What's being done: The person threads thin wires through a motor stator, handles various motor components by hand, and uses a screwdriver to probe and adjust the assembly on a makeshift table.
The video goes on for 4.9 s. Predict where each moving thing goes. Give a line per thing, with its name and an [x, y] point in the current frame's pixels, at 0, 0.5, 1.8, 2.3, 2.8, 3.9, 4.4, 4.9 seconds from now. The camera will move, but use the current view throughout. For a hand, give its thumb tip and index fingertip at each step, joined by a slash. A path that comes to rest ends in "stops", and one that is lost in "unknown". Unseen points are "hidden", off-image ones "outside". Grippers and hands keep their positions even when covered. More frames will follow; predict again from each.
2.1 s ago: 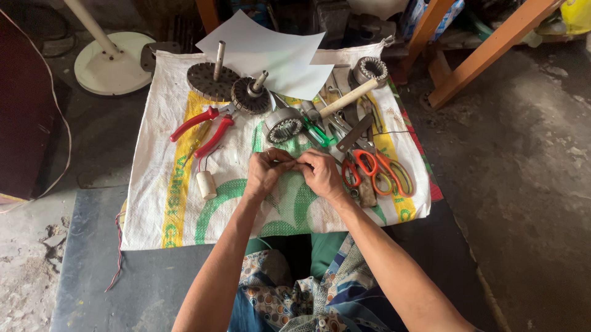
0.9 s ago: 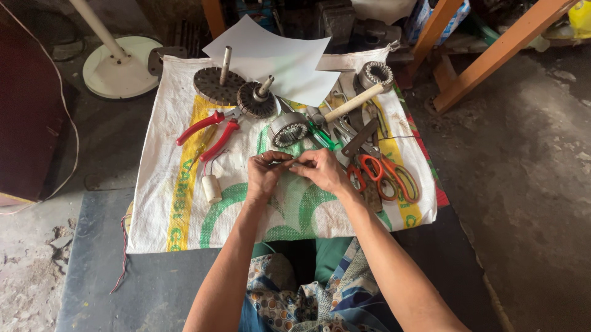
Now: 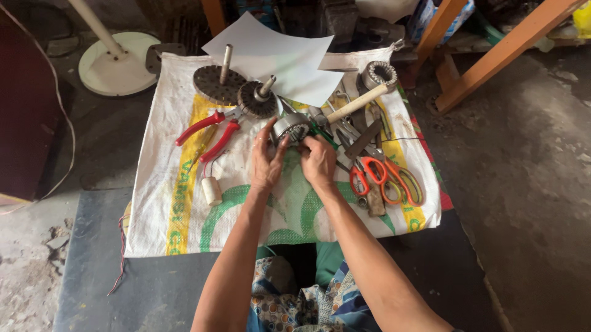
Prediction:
left hand: [288, 138]/[275, 117] [280, 153]/[279, 120] [282, 151]/[279, 120] stops

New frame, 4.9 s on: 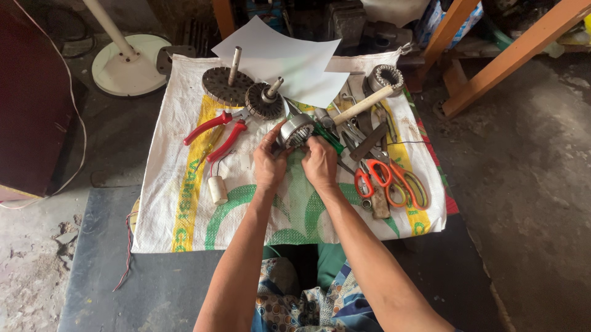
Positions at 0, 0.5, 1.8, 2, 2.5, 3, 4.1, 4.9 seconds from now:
green-handled screwdriver: [329, 137] [329, 137] [329, 137] [329, 137] [329, 145] [327, 172] [321, 165] [322, 164]
right hand: [313, 152]/[309, 148] [313, 152]/[311, 144] [307, 165]/[306, 157] [322, 148]/[322, 135] [334, 148]/[337, 138] [327, 176]/[330, 172] [324, 181]/[324, 160] [327, 176]/[322, 159]

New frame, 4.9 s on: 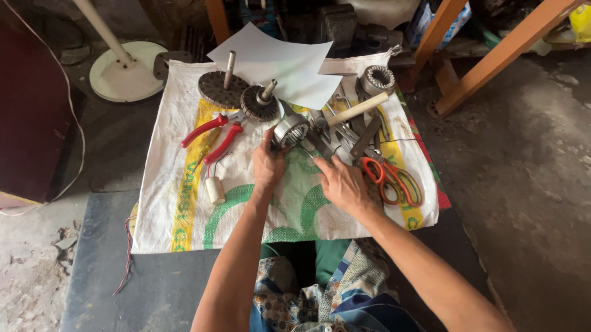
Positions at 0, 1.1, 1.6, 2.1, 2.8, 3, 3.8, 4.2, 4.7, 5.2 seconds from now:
green-handled screwdriver: [315, 160] [337, 164] [329, 139] [328, 144] stops
left hand: [287, 148]/[276, 125] [283, 147]/[265, 119] [284, 145]/[273, 127] [254, 162]/[235, 158] [300, 162]/[297, 155] [300, 162]/[300, 157] [296, 161]/[300, 162] [300, 165]/[301, 164] stops
right hand: [322, 174]/[316, 157] [331, 170]/[336, 155] [320, 156]/[325, 144] [305, 164]/[306, 159] [310, 158]/[310, 153] [310, 158]/[312, 155] [308, 160]/[311, 159] stops

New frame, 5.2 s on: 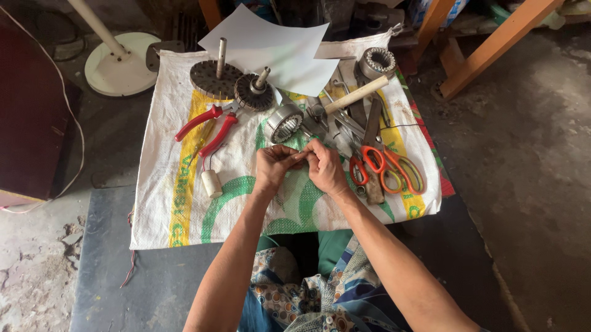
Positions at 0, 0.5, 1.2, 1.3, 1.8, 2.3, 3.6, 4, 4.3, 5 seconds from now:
right hand: [308, 151]/[307, 150] [307, 153]/[307, 151] [309, 154]/[307, 154] [309, 152]/[308, 152] [309, 155]/[306, 154] [309, 156]/[302, 154] [308, 157]/[307, 155] [309, 152]/[306, 155] [310, 153]/[308, 152] [300, 164]/[302, 163]

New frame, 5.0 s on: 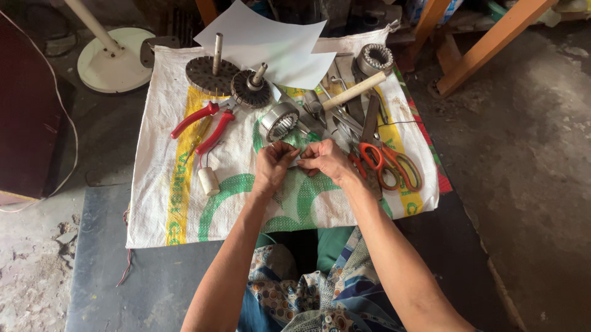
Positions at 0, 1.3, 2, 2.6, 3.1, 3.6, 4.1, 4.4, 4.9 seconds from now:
flat steel blade: [370, 119] [370, 119] [370, 119] [370, 119] [373, 114] [344, 136] [326, 132] [324, 131] [318, 129]
left hand: [296, 152]/[295, 154] [299, 150]/[296, 153] [302, 147]/[298, 154] [294, 175]/[292, 167] [294, 178]/[295, 166] [293, 176]/[298, 156] [298, 178]/[298, 163] [297, 178]/[299, 161] [300, 176]/[295, 168]
right hand: [299, 163]/[301, 162] [306, 161]/[304, 156] [304, 160]/[308, 159] [308, 148]/[312, 151] [366, 130]/[383, 133] [318, 144]/[322, 143] [304, 146]/[312, 144] stops

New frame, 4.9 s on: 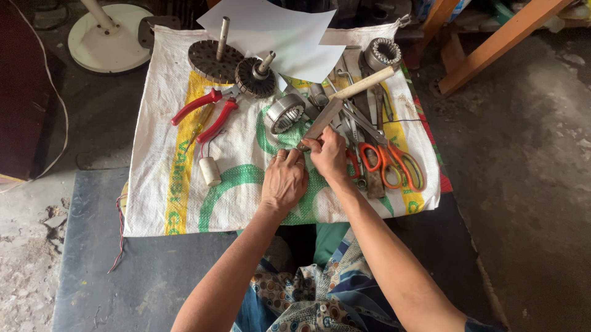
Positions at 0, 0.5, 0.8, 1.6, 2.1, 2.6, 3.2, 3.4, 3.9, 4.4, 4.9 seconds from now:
flat steel blade: [322, 121] [320, 125] [322, 124] [320, 125] [331, 130] [317, 153] [312, 175] [311, 176] [309, 175] [320, 158] [303, 164]
left hand: [302, 169]/[298, 160] [305, 171]/[299, 169] [305, 173]/[299, 169] [303, 171]/[299, 166] [293, 164]/[291, 145] [289, 167]/[287, 123] [291, 167]/[294, 124] [294, 163]/[294, 124] [287, 166]/[278, 122] [285, 166]/[280, 122] [292, 165]/[282, 122]
right hand: [306, 137]/[316, 137] [304, 137]/[312, 138] [304, 135]/[313, 136] [302, 135]/[310, 136] [312, 139]/[313, 139] [316, 152]/[305, 148] [306, 167]/[302, 158] [304, 166]/[307, 160] [307, 173]/[304, 159] [313, 153]/[307, 149] [309, 158]/[302, 155]

